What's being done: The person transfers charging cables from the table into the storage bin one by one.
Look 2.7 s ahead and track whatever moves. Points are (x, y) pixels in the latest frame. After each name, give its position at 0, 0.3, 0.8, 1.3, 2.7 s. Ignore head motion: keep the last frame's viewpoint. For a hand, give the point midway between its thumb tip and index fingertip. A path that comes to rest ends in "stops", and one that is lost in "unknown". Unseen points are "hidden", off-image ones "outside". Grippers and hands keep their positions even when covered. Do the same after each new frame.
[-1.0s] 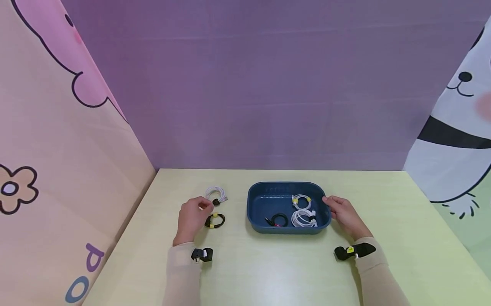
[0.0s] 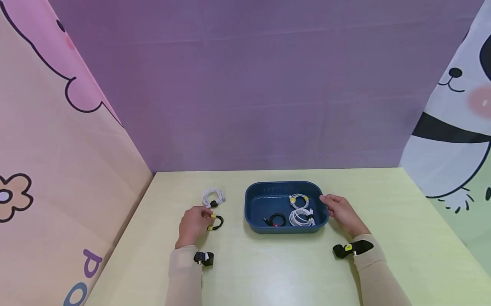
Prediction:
black coiled cable with yellow bands: (215, 223) (215, 222) (216, 221) (220, 217) (223, 208)
left hand: (207, 216) (207, 216) (208, 216) (210, 212) (214, 204)

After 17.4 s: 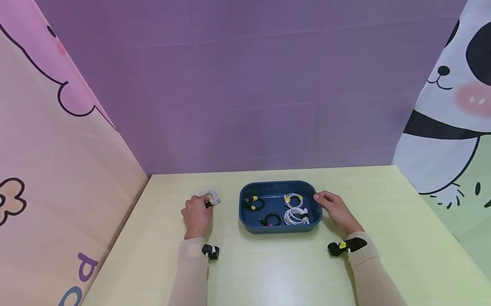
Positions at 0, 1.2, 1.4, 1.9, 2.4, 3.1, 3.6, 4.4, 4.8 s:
white coiled cable with black strap: (209, 198) (209, 198) (209, 197) (209, 194) (210, 189) (211, 187) (213, 186) stops
left hand: (205, 202) (205, 203) (205, 202) (205, 198) (205, 193) (207, 191) (208, 190) stops

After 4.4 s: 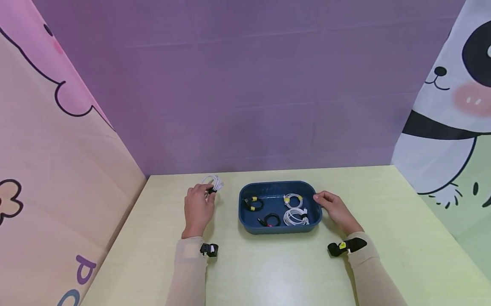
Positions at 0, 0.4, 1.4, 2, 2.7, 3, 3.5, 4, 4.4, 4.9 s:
white coiled cable with black strap: (213, 184) (214, 184) (221, 183) (225, 182) (232, 183) (234, 182) (238, 183) (242, 185) (244, 186) (247, 187)
left hand: (208, 188) (208, 188) (216, 188) (220, 187) (225, 188) (227, 188) (231, 189) (235, 190) (237, 191) (241, 192)

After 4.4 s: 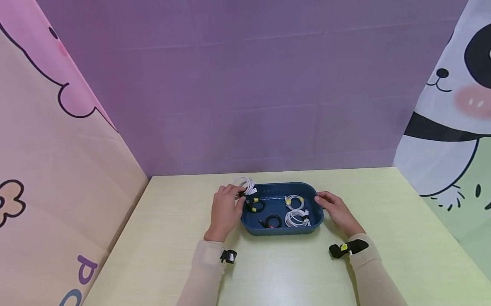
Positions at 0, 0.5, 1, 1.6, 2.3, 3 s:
white coiled cable with black strap: (245, 187) (249, 188) (253, 190) (257, 191) (262, 192) (267, 194)
left hand: (239, 192) (242, 193) (245, 195) (249, 196) (255, 197) (260, 199)

